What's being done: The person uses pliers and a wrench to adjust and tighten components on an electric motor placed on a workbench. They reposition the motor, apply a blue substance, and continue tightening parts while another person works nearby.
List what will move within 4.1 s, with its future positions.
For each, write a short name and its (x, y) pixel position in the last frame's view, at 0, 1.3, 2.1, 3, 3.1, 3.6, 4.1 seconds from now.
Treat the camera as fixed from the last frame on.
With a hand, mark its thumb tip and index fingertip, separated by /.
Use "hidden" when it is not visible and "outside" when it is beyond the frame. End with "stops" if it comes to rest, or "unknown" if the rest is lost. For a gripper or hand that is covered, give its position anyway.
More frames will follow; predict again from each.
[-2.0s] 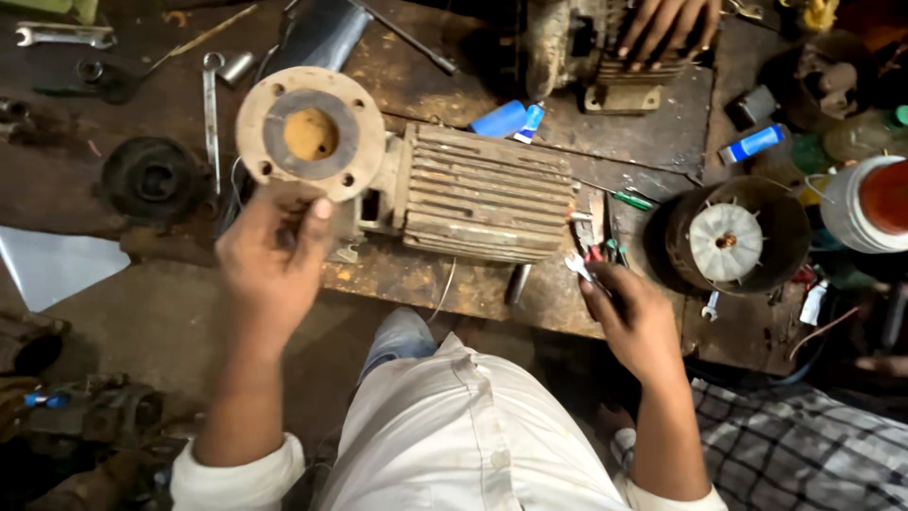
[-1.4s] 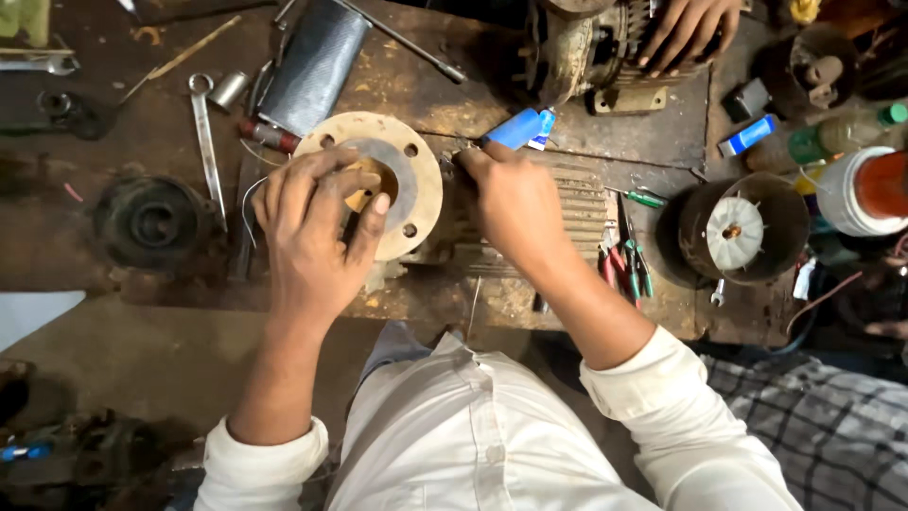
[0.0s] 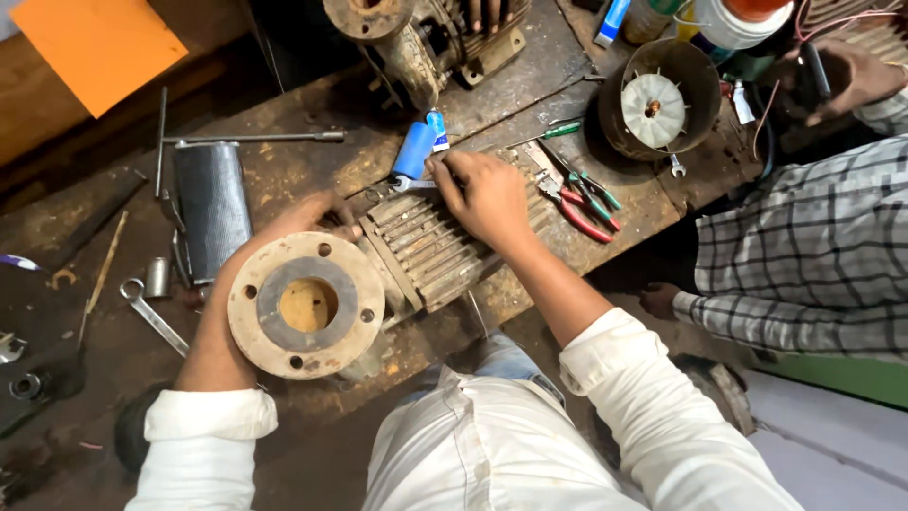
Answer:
ribbed electric motor with flanged pump: (386, 267) (385, 260) (380, 260) (397, 258) (393, 253) (401, 256) (401, 256)
small open-ended wrench: (416, 183) (420, 179) (424, 182) (421, 180) (421, 175) (457, 265) (678, 179)
left hand: (350, 228)/(351, 227) (333, 256)/(343, 241) (330, 249)/(339, 238) (313, 227)/(324, 216) (302, 214)/(314, 204) (383, 321)/(371, 302) (524, 328)/(501, 304)
right hand: (434, 166)/(450, 173) (434, 162)/(451, 169) (434, 166)/(444, 164) (434, 159)/(449, 163) (438, 160)/(452, 163) (466, 295)/(446, 275) (666, 182)/(665, 198)

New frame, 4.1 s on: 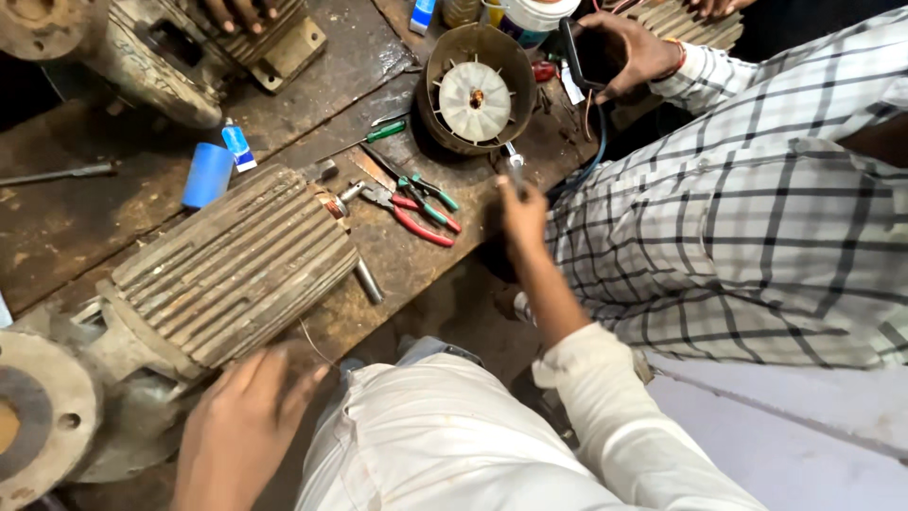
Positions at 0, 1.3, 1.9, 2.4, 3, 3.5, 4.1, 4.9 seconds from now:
ribbed electric motor with flanged pump: (156, 319) (156, 319) (156, 319) (156, 319) (148, 316) (104, 333) (49, 362) outside
small open-ended wrench: (511, 170) hidden hidden hidden (316, 221) (197, 218) (67, 205) (105, 428)
blue cylindrical capacitor: (207, 175) (207, 175) (207, 175) (207, 175) (207, 175) (145, 182) (2, 241) outside
left hand: (313, 377)/(287, 353) (183, 426)/(123, 414) (91, 473)/(64, 459) outside outside outside outside outside
right hand: (498, 175)/(503, 190) (490, 156)/(487, 161) (388, 265)/(393, 263) (384, 265)/(401, 248) (296, 236)/(311, 206) (174, 224)/(182, 183) (47, 221)/(52, 213) (89, 437)/(32, 448)

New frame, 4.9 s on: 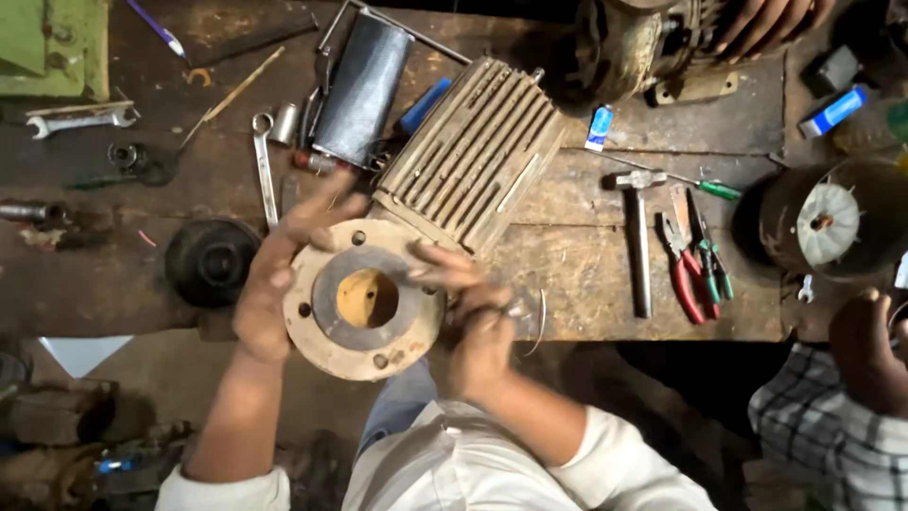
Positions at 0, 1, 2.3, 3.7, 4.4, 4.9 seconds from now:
ribbed electric motor with flanged pump: (423, 213) (461, 214) (542, 251) (505, 253) (488, 258) (482, 246)
small open-ended wrench: (508, 309) (453, 376) (706, 419) (721, 288) (573, 303) (505, 309)
blue cylindrical capacitor: (424, 105) (439, 102) (439, 176) (394, 329) stops
left hand: (284, 272)/(324, 247) (293, 277)/(317, 290) (514, 64)/(493, 70) (353, 219)/(295, 204) (476, 219)/(456, 183) (457, 220)/(435, 202)
right hand: (501, 309)/(445, 282) (447, 341)/(442, 350) (699, 406)/(668, 373) (707, 314)/(706, 297) (507, 313)/(516, 304) (498, 321)/(509, 310)

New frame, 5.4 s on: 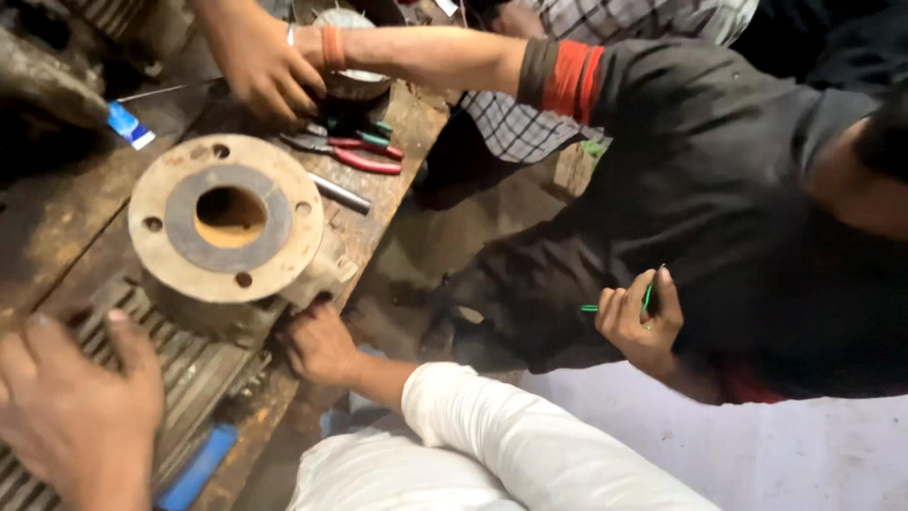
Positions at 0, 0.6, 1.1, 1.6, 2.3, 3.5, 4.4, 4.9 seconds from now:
left hand: (114, 352)/(74, 372) (113, 342)/(75, 360) (117, 331)/(61, 319) (108, 343)/(69, 359) (112, 336)/(77, 357) (121, 307)/(71, 326) (122, 296)/(68, 301) (110, 295)/(54, 296)
right hand: (283, 342)/(285, 329) (294, 328)/(296, 312) (287, 331)/(296, 322) (290, 335)/(298, 326) (294, 334)/(300, 320) (293, 327)/(292, 315) (281, 320)/(278, 305) (282, 313)/(278, 316)

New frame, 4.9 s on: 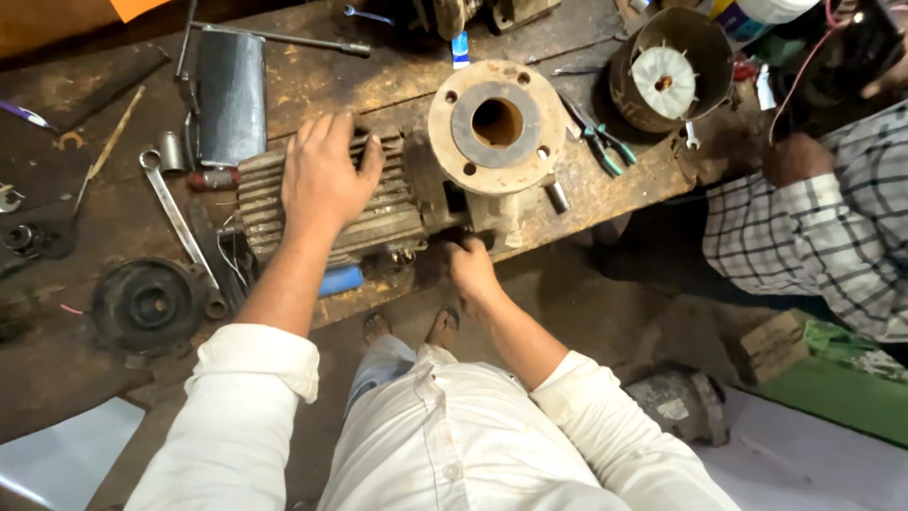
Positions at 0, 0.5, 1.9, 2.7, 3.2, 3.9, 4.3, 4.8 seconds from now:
small open-ended wrench: (450, 249) (451, 247) (450, 273) (453, 271) (453, 270) (453, 263) (453, 266) (455, 257)
right hand: (444, 241)/(439, 242) (445, 241)/(449, 232) (449, 242)/(448, 238) (445, 228)/(452, 242) (445, 225)/(448, 234) (445, 228)/(453, 227) (447, 229)/(450, 233) (447, 248)/(451, 247)

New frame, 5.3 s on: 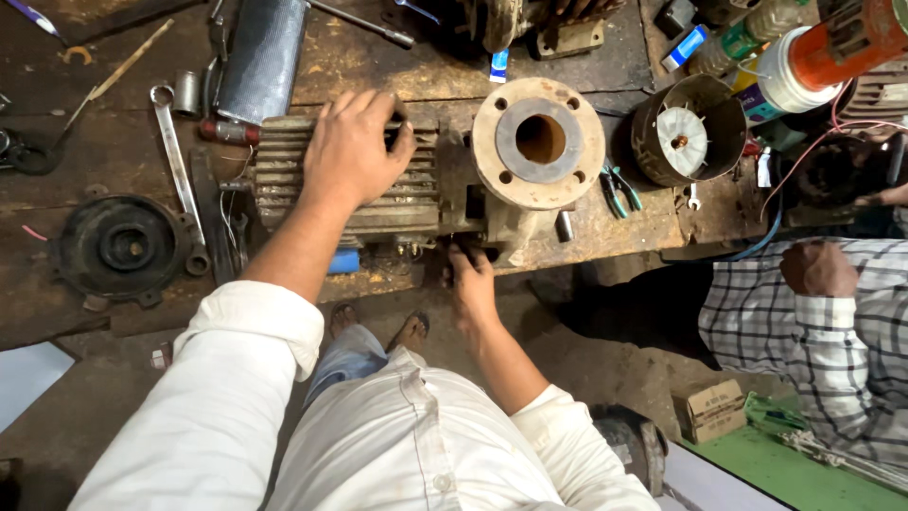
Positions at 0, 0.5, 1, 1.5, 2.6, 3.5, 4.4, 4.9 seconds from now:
small open-ended wrench: (450, 263) (448, 262) (454, 257) (436, 268) (435, 291) (443, 282) stops
right hand: (451, 244)/(450, 238) (445, 253)/(446, 241) (448, 263)/(454, 250) (440, 249)/(436, 250) (451, 243)/(452, 250) (449, 234)/(454, 245) stops

